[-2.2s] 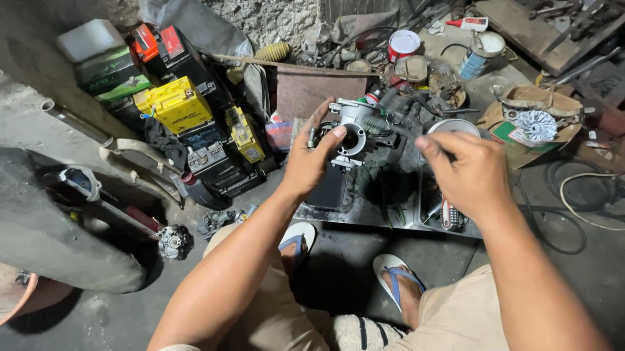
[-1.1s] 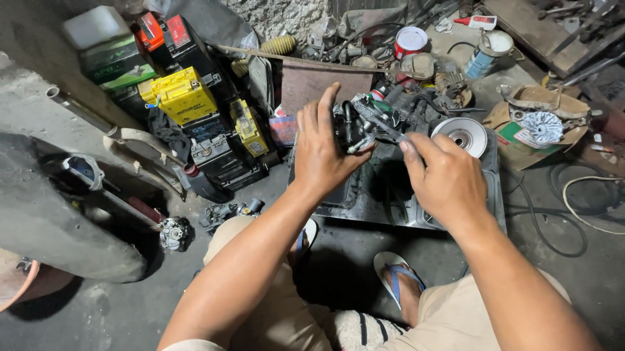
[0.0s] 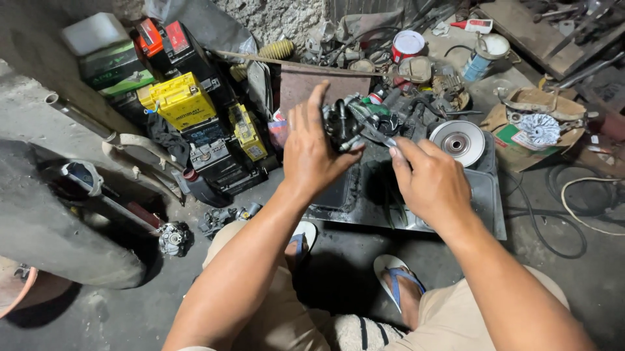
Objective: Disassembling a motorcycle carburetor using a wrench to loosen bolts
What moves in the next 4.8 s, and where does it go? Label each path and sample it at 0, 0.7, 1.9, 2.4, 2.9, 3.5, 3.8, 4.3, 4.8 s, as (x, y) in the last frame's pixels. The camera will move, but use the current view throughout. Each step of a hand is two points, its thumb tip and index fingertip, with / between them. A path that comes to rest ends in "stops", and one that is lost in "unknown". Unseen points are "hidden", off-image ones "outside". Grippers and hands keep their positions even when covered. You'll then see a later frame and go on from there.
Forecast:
silver metal carburetor: (344, 124) (344, 121) (352, 114) (351, 120) (342, 110) (341, 112) (343, 113) (348, 119) (354, 118)
dirty grey toothbrush: (383, 137) (380, 135) (412, 122) (391, 127) (399, 130) (398, 135) (402, 127) (401, 123) (395, 142)
left hand: (357, 154)/(321, 82) (369, 139)/(310, 67) (338, 116)/(319, 93) (339, 110)/(343, 95) (335, 112)/(323, 91) (356, 123)/(312, 90) (365, 132)/(311, 86) (372, 142)/(312, 80) (373, 143)/(319, 83)
right hand: (393, 154)/(395, 142) (396, 150)/(392, 140) (425, 131)/(418, 118) (406, 138)/(400, 129) (411, 141)/(407, 133) (408, 147)/(405, 136) (415, 142)/(413, 134) (418, 147)/(418, 135) (409, 164)/(411, 155)

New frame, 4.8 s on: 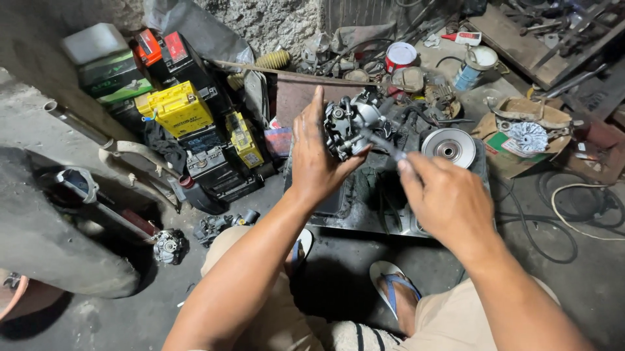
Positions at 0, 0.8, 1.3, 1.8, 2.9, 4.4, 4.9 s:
silver metal carburetor: (350, 125) (348, 126) (353, 130) (358, 132) (361, 135) (357, 135) (345, 133)
dirty grey toothbrush: (389, 148) (401, 132) (402, 146) (412, 138) (403, 131) (409, 146) (382, 161)
left hand: (368, 149)/(316, 91) (364, 151)/(307, 90) (369, 157)/(321, 93) (367, 162)/(324, 94) (363, 157)/(339, 92) (369, 161)/(322, 92) (366, 160)/(314, 93)
right hand: (403, 169)/(405, 161) (415, 157)/(414, 148) (415, 159)/(418, 149) (427, 152)/(427, 155) (416, 154)/(423, 145) (418, 157)/(421, 147) (401, 178)/(411, 169)

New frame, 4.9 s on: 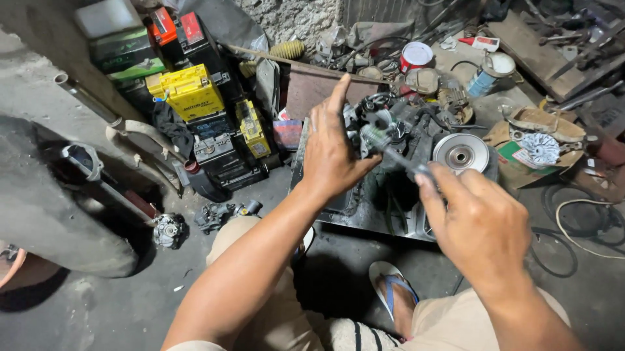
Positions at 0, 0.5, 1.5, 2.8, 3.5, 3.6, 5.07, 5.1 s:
silver metal carburetor: (365, 129) (363, 129) (355, 130) (381, 132) (389, 135) (388, 137) (351, 118) (347, 116)
dirty grey toothbrush: (402, 161) (395, 161) (390, 162) (408, 153) (413, 124) (410, 123) (451, 110) (429, 112)
left hand: (382, 158)/(339, 85) (377, 156)/(339, 84) (374, 141)/(326, 78) (376, 147)/(375, 94) (393, 153)/(372, 99) (394, 152)/(375, 104) (342, 109)/(350, 117) (339, 108)/(343, 115)
right hand: (422, 179)/(431, 171) (412, 184)/(421, 182) (411, 184)/(417, 174) (416, 173)/(430, 171) (391, 163)/(408, 161) (396, 157)/(410, 156) (449, 128)/(430, 128) (438, 133)/(425, 133)

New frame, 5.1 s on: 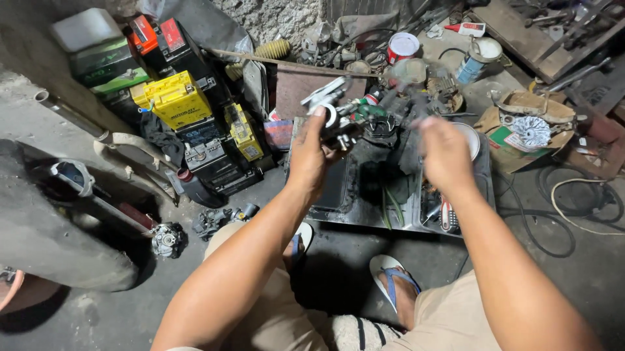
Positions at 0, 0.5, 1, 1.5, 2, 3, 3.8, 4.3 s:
silver metal carburetor: (333, 116) (325, 111) (324, 112) (320, 116) (343, 128) (350, 133) (341, 120) (358, 129)
dirty grey toothbrush: (415, 105) (402, 125) (390, 143) (379, 160) (398, 122) (396, 121) (391, 127) (391, 116)
left hand: (323, 109)/(329, 114) (310, 104)/(321, 123) (310, 113)/(320, 128) (306, 103)/(324, 118) (339, 126)/(326, 128) (357, 133)/(335, 138) (364, 148)/(318, 99) (359, 160)/(355, 105)
right hand: (426, 125)/(413, 127) (368, 202)/(367, 196) (371, 199)/(368, 185) (387, 164)/(386, 166) (410, 132)/(424, 133) (405, 133)/(419, 132) (406, 144)/(416, 141) (406, 137)/(414, 131)

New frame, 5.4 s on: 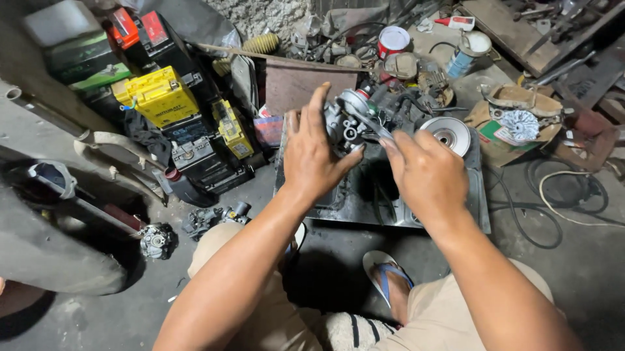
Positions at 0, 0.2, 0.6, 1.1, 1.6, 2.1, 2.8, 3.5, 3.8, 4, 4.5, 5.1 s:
silver metal carburetor: (347, 121) (335, 114) (350, 119) (349, 118) (367, 128) (367, 131) (366, 138) (356, 123) (339, 115) (334, 113) (348, 120) (342, 117)
dirty grey toothbrush: (374, 127) (372, 127) (380, 125) (387, 131) (392, 136) (401, 136) (402, 128) (380, 129) (377, 124) (375, 126) (379, 125) (381, 132)
left hand: (358, 150)/(319, 81) (349, 144)/(306, 78) (362, 147)/(324, 80) (361, 151)/(322, 82) (365, 164)/(347, 91) (359, 161)/(356, 94) (357, 173)/(357, 90) (357, 156)/(338, 75) (352, 149)/(302, 70) (348, 147)/(297, 70) (359, 156)/(320, 80) (361, 146)/(306, 77)
right hand: (387, 143)/(394, 137) (389, 151)/(398, 147) (393, 148)/(400, 143) (404, 154)/(412, 150) (404, 146)/(408, 136) (414, 146)/(423, 139) (416, 138)/(423, 126) (400, 144)/(406, 138) (394, 142)/(402, 141) (392, 148)/(402, 154) (393, 145)/(400, 149) (391, 150)/(404, 157)

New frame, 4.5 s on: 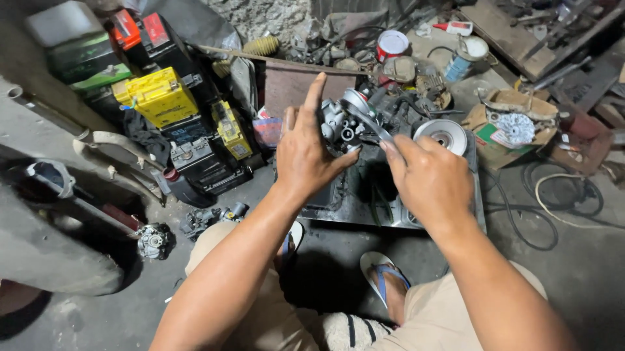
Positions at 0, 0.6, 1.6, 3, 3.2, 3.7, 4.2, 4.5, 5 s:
silver metal carburetor: (344, 120) (338, 117) (348, 117) (328, 109) (328, 106) (328, 105) (321, 100) (317, 101) (327, 99)
dirty grey toothbrush: (375, 126) (376, 132) (386, 133) (389, 123) (390, 119) (390, 116) (403, 110) (408, 123) (404, 113)
left hand: (355, 156)/(316, 81) (357, 146)/(303, 78) (362, 149)/(322, 76) (345, 125)/(281, 70) (344, 121)/(282, 69) (332, 111)/(287, 81) (311, 103)/(288, 87) (301, 97)/(286, 86) (312, 107)/(289, 92)
right hand: (388, 145)/(395, 149) (387, 150)/(399, 157) (393, 152)/(400, 145) (401, 139)/(403, 133) (403, 135)/(405, 128) (404, 133)/(407, 127) (419, 129)/(424, 124) (415, 135)/(414, 136) (423, 132)/(424, 126)

